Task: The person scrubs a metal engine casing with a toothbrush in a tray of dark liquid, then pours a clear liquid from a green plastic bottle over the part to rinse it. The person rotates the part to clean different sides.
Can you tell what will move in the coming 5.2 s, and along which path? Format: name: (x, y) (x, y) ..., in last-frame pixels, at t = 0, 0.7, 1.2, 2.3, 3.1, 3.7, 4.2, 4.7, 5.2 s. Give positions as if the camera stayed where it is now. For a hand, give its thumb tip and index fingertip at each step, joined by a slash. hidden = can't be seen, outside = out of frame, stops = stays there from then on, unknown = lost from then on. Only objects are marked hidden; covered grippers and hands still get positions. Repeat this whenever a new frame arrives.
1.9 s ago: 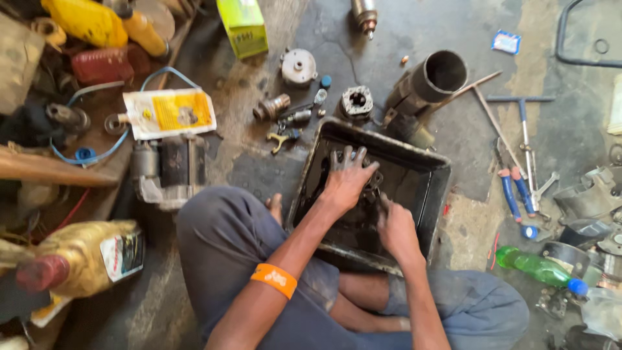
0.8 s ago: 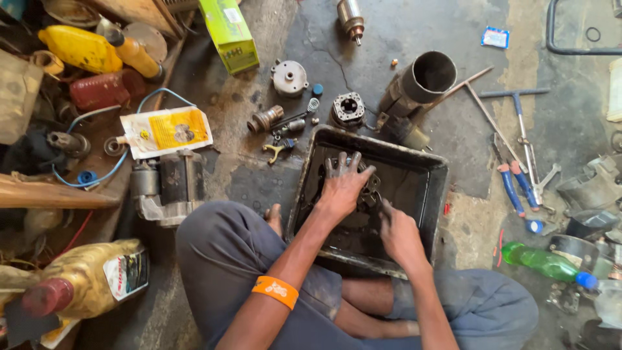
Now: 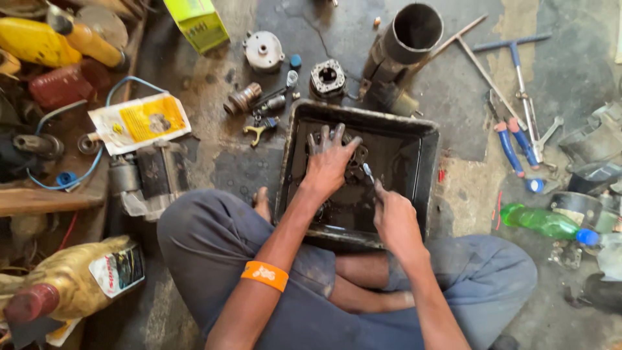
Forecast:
metal engine casing: (353, 165) (351, 168) (348, 165) (334, 158) (347, 168) (343, 161) (345, 165) (351, 169) (343, 172)
toothbrush: (374, 186) (364, 184) (361, 183) (383, 188) (374, 189) (386, 198) (381, 197) (365, 202) (359, 201)
left hand: (337, 168)/(358, 137) (337, 163)/(349, 137) (336, 159)/(346, 133) (344, 158)/(316, 136) (339, 186)/(330, 137) (352, 184)/(322, 137) (332, 186)/(360, 142) (353, 194)/(358, 141) (341, 192)/(338, 148)
right hand: (380, 199)/(379, 182) (359, 191)/(367, 167) (359, 195)/(364, 170) (383, 203)/(380, 183) (379, 194)/(374, 179) (390, 211)/(391, 194) (386, 212)/(384, 189) (369, 212)/(369, 188) (364, 219)/(357, 197)

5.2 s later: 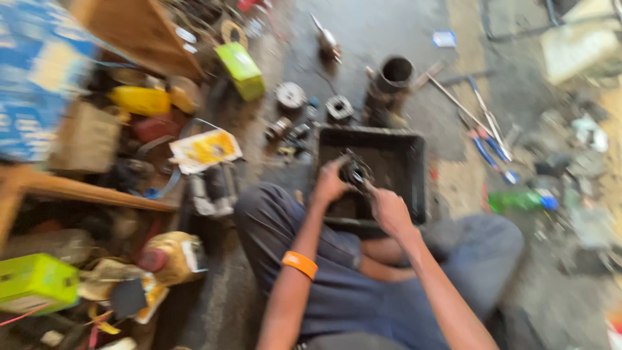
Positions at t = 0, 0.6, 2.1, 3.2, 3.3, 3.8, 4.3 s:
toothbrush: (369, 188) (359, 184) (373, 189) (389, 221) (390, 218) (397, 213) (393, 213)
left hand: (355, 189)/(349, 156) (354, 188)/(346, 159) (359, 191)/(350, 161) (380, 184)/(363, 148) (378, 182)/(361, 146) (334, 161)/(342, 161) (337, 166)/(341, 167)
right hand: (375, 201)/(368, 185) (365, 193)/(358, 175) (380, 202)/(375, 185) (400, 227)/(396, 216) (401, 224)/(396, 210) (404, 224)/(400, 210) (392, 220)/(400, 206)

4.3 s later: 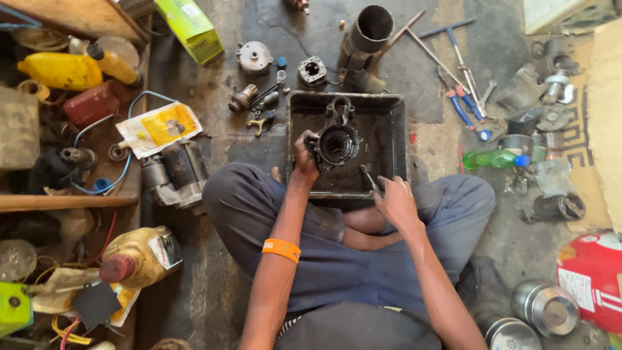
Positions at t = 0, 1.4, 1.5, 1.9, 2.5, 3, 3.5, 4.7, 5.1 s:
metal engine casing: (336, 143) (313, 152) (329, 157) (359, 142) (360, 139) (360, 137) (362, 136) (367, 141) (369, 141)
toothbrush: (373, 184) (395, 208) stops
green plastic bottle with blue cap: (493, 159) (516, 146) (531, 133) (516, 107) (501, 116) (498, 107) (493, 103) (454, 111) (447, 109)
left hand: (311, 134)/(316, 136) (298, 148)/(309, 141) (307, 149)/(316, 142) (337, 135)/(349, 129) (339, 132)/(351, 131) (340, 130)/(352, 130) (344, 129)/(353, 134) (351, 132)/(360, 138) (352, 133)/(361, 138)
right hand: (373, 191)/(380, 175) (521, 148)/(511, 136) (537, 131)/(525, 123) (500, 102)/(537, 81) (499, 116)/(519, 103) (504, 108)/(510, 99) (505, 103)/(509, 95) (433, 112)/(462, 91) (427, 110)/(458, 89)

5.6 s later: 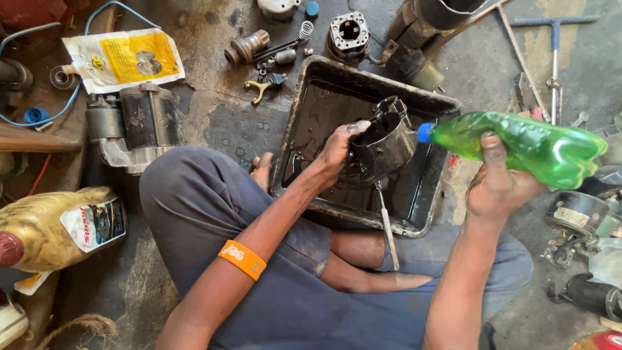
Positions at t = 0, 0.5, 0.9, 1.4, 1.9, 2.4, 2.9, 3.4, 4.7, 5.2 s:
metal engine casing: (384, 142) (381, 143) (383, 144) (382, 143) (382, 141) (377, 140) (376, 140) (371, 143) (379, 144) (381, 156)
green plastic bottle with blue cap: (518, 146) (498, 148) (503, 145) (531, 149) (522, 155) (540, 160) (501, 135) (568, 148) (544, 177) (520, 169)
left hand: (365, 125)/(375, 134) (365, 124)/(376, 135) (366, 125)/(376, 137) (364, 124)/(375, 138) (361, 125)/(373, 136) (353, 125)/(368, 127) (354, 121)/(369, 133) (349, 126)/(363, 131) (366, 122)/(380, 133) (367, 126)/(383, 137)
right hand: (488, 137)/(538, 115) (465, 143)/(535, 122) (469, 137)/(534, 117) (504, 141)/(564, 119) (492, 154)/(554, 124) (507, 150)/(573, 128) (482, 136)/(503, 119) (565, 151)/(567, 124) (522, 158)/(553, 144) (487, 157)/(535, 145)

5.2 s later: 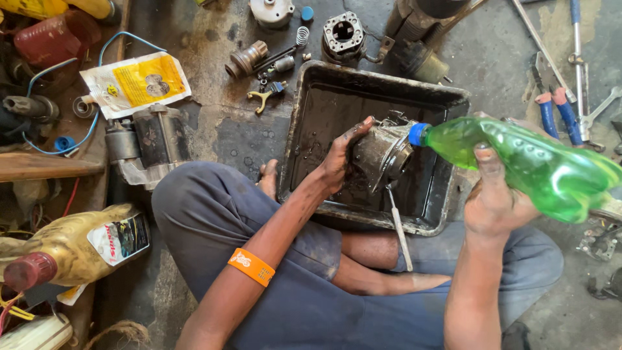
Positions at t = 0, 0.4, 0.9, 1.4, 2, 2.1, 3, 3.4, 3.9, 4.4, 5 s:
metal engine casing: (382, 153) (381, 153) (386, 156) (394, 150) (388, 130) (389, 130) (386, 123) (386, 119) (379, 119) (386, 124) (377, 123)
green plastic bottle with blue cap: (520, 159) (509, 156) (516, 148) (533, 155) (513, 170) (521, 167) (534, 166) (542, 164) (509, 167) (528, 179) (521, 172)
left hand: (365, 123)/(383, 133) (364, 120)/(381, 133) (374, 135)/(389, 143) (384, 154)/(394, 143) (379, 136)/(385, 134) (381, 135)/(387, 133) (382, 138)/(386, 124) (386, 142)/(383, 120) (364, 117)/(381, 119) (366, 120)/(390, 123) (362, 120)/(386, 121)
right hand: (482, 149)/(537, 131) (470, 147)/(500, 124) (478, 133)/(525, 110) (490, 154)/(522, 134) (470, 156)/(501, 138) (483, 155)/(523, 134) (493, 145)/(519, 134) (492, 151)/(511, 142) (470, 151)/(492, 135) (489, 152)/(537, 136) (483, 148)/(526, 134)

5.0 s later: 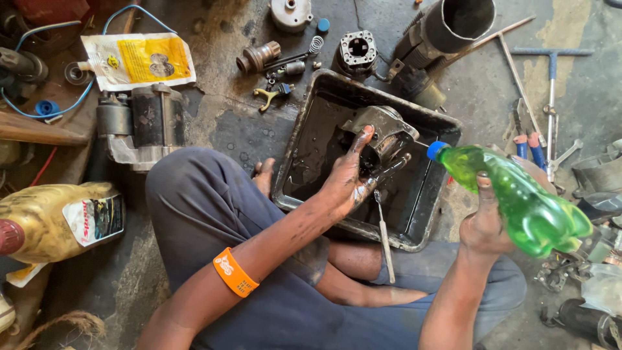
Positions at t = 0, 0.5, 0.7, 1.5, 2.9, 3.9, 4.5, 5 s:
metal engine casing: (379, 138) (379, 133) (384, 128) (396, 150) (395, 161) (406, 191) (407, 185) (390, 175)
green plastic bottle with blue cap: (513, 194) (524, 191) (544, 195) (533, 203) (540, 193) (568, 212) (565, 215) (579, 203)
left hand: (367, 132)/(386, 138) (367, 134)/(383, 133) (381, 148)/(381, 136) (381, 183)/(380, 135) (402, 179)/(392, 154) (403, 186)/(402, 184) (402, 202)/(400, 165) (362, 153)/(375, 159)
right hand: (483, 170)/(520, 162) (491, 173)/(529, 161) (513, 173)/(554, 160) (497, 178)/(534, 169) (506, 173)/(545, 160) (528, 190)/(562, 183) (533, 195)/(568, 189) (585, 206)/(605, 175)

